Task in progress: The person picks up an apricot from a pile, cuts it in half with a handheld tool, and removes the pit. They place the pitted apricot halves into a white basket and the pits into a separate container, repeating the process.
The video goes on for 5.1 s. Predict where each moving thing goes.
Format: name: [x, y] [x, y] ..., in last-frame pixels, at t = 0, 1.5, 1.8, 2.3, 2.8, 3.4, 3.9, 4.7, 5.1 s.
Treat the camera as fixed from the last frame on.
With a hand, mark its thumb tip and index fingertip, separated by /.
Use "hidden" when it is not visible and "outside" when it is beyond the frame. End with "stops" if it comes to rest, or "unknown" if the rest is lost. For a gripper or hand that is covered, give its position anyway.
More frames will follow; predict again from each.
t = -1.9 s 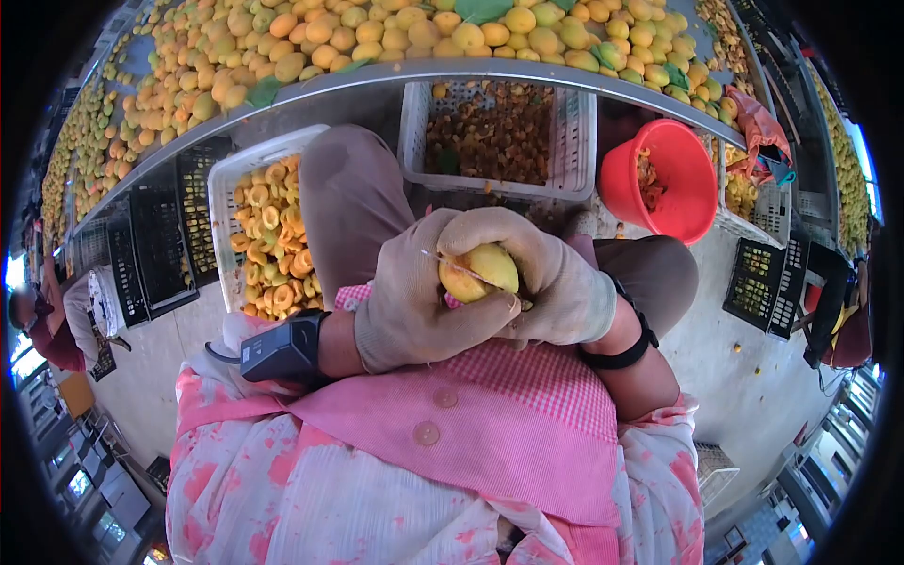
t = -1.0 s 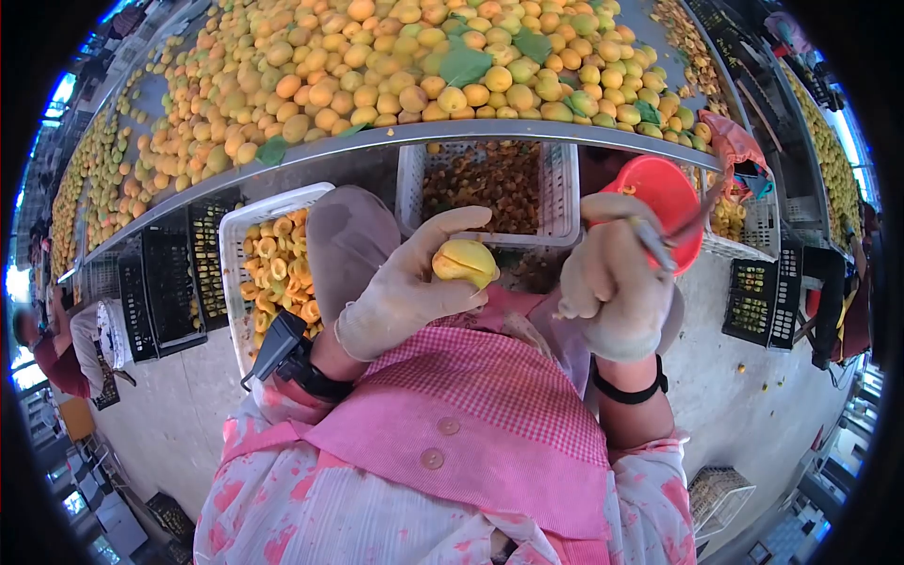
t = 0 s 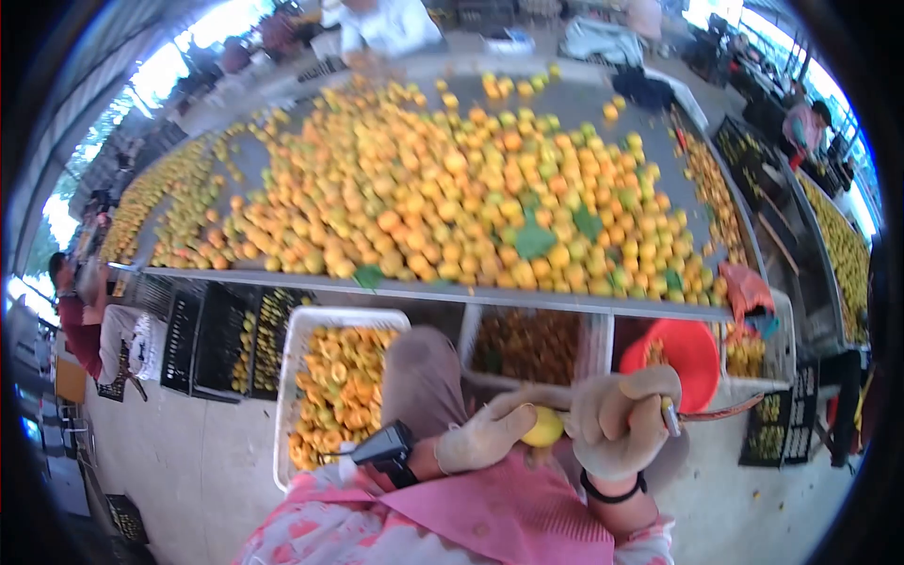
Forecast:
red-handled cutting and pitting tool: [653, 415] [600, 414] [625, 408] [589, 406] [578, 431] [605, 398] [542, 410] [541, 407] [537, 400]
yellow-green apricot: [540, 425] [529, 432] [535, 437] [523, 419] [521, 422] [505, 378] [504, 395] [511, 378] [507, 367]
left hand: [537, 412]/[573, 399] [534, 452]/[547, 416] [544, 457]/[561, 423] [536, 423]/[543, 401] [544, 450]/[563, 400] [519, 383]/[526, 362] [536, 423]/[526, 368] [396, 334]/[398, 327] [352, 346]/[336, 325]
right hand: [654, 403]/[631, 393] [548, 415]/[545, 408] [580, 397]/[566, 407] [558, 381]/[552, 393] [548, 414]/[528, 412] [594, 370]/[586, 351] [522, 384]/[502, 371] [528, 381]/[506, 349] [516, 377]/[507, 345]

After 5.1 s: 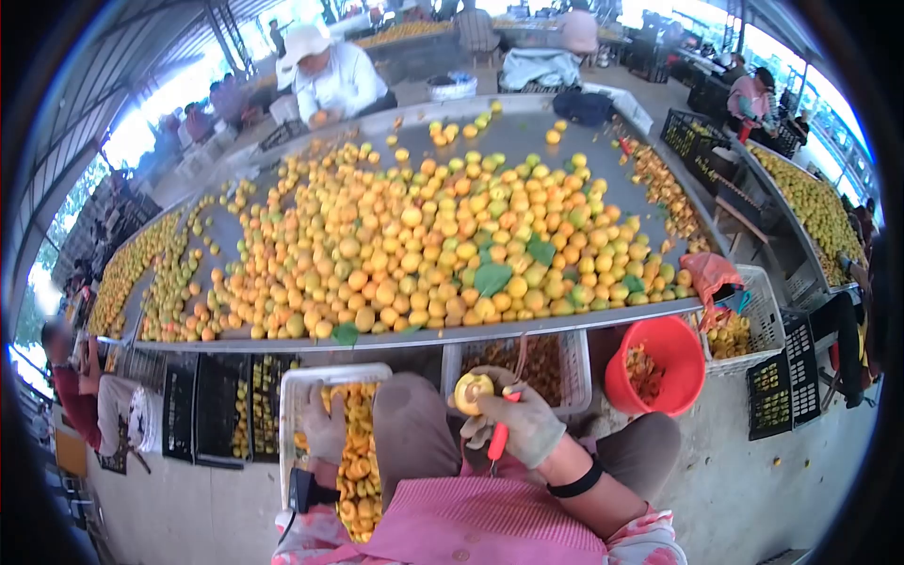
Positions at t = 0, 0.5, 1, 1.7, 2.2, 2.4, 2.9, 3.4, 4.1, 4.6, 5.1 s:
red-handled cutting and pitting tool: [506, 418] [526, 399] [648, 386] [617, 423] [609, 386] [608, 389] [597, 393] [602, 420] [595, 413] [523, 424] [477, 428]
yellow-green apricot: [473, 393] [485, 384] [519, 398] [530, 419] [532, 429] [534, 435] [531, 445] [530, 456] [525, 441] [482, 413] [423, 422]
left hand: [338, 398]/[322, 380] [487, 388]/[506, 375] [541, 416]/[536, 392] [556, 433]/[540, 412] [555, 442]/[542, 420] [555, 449]/[544, 428] [556, 468]/[552, 436] [546, 467]/[546, 428] [539, 455]/[543, 433] [487, 422]/[486, 414] [423, 421]/[433, 421]
right hand: [480, 400]/[471, 374] [497, 403]/[495, 370] [647, 354]/[628, 339] [619, 397]/[583, 378] [620, 350]/[592, 323] [617, 344]/[593, 324] [598, 355]/[575, 340] [610, 386]/[574, 368] [625, 368]/[601, 352] [492, 424]/[492, 381] [458, 419]/[443, 394]

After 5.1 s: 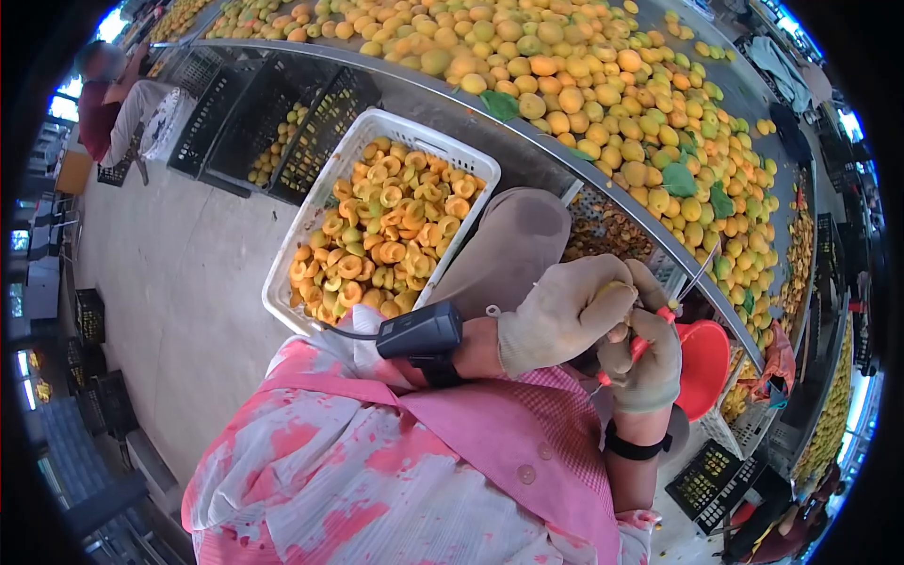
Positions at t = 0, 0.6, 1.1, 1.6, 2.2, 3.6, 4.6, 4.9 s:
red-handled cutting and pitting tool: [647, 335] [651, 327] [689, 335] [773, 286] [759, 175] [736, 183] [724, 349] [720, 394]
yellow-green apricot: [616, 290] [401, 208] hidden hidden hidden hidden hidden hidden
orange apricot with a dark blemish: hidden hidden hidden hidden hidden [722, 169] [705, 299] [711, 339]
left hand: [625, 290]/[624, 295] [404, 218]/[397, 201] [508, 130]/[514, 119] [664, 170]/[666, 167] [669, 142]/[672, 138] [680, 172]/[684, 164] [704, 311]/[706, 284] [717, 342]/[713, 322]
right hand: [638, 310]/[631, 265] [663, 295]/[653, 256] [702, 307]/[703, 290] [766, 274]/[763, 272] [755, 166]/[754, 174] [723, 176]/[718, 155] [719, 343]/[716, 331] [722, 395]/[713, 388]

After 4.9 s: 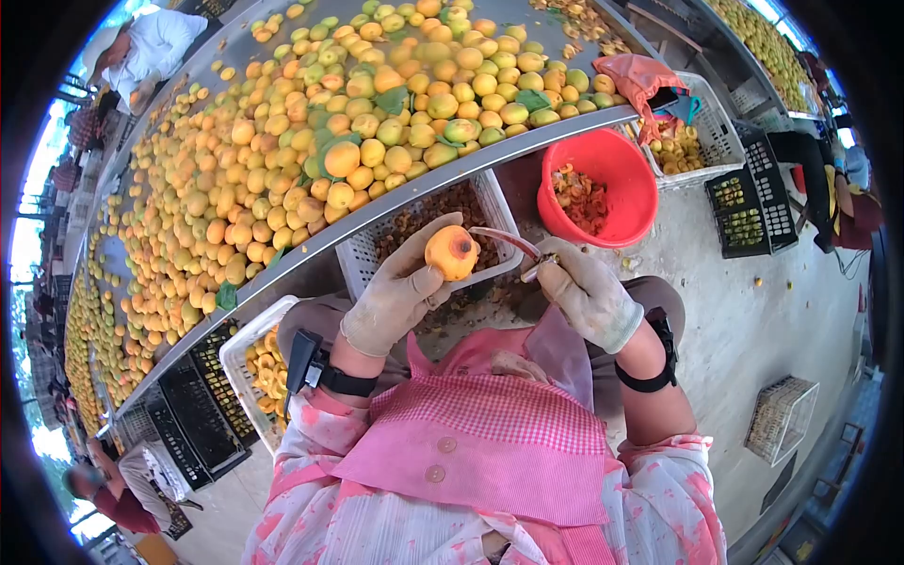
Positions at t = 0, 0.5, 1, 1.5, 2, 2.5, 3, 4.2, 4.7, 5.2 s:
red-handled cutting and pitting tool: [545, 263] [570, 275] [574, 290] [602, 307] [605, 273] [611, 250] [625, 232] [619, 215] [624, 211] [628, 208]
orange apricot with a dark blemish: [452, 253] [486, 265] [503, 274] [535, 297] [553, 240] [561, 196] [586, 184] [586, 179] [590, 176] [594, 177]
left hand: [440, 265]/[453, 223] [474, 275]/[488, 239] [498, 293]/[506, 245] [532, 314]/[541, 269] [558, 261]/[554, 218] [574, 220]/[559, 178] [584, 180]/[580, 173] [597, 196]/[581, 167] stops
right hand: [540, 267]/[534, 265] [569, 281]/[568, 273] [576, 294]/[564, 296] [604, 318]/[586, 298] [608, 273]/[591, 267] [614, 226]/[597, 252] [629, 213]/[615, 236] [621, 197]/[609, 217] [626, 190]/[613, 214] [629, 192]/[620, 208]

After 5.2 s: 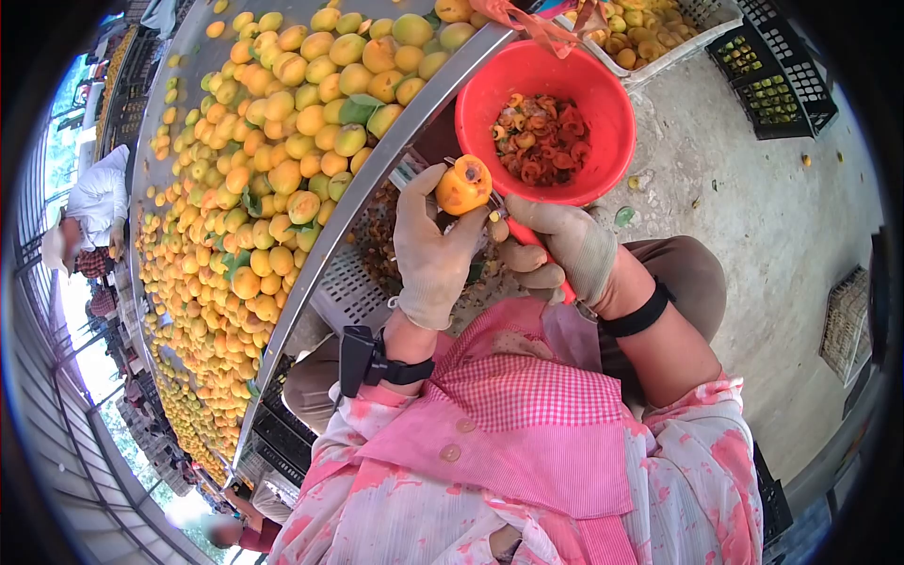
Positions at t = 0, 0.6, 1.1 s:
red-handled cutting and pitting tool: [516, 227] [573, 182] [438, 297]
orange apricot with a dark blemish: [463, 185] [463, 181] [342, 280]
left hand: [479, 206]/[446, 171] [487, 207]/[448, 165] [361, 301]/[334, 250]
right hand: [514, 195]/[500, 235] [578, 143]/[550, 175] [426, 311]/[427, 294]

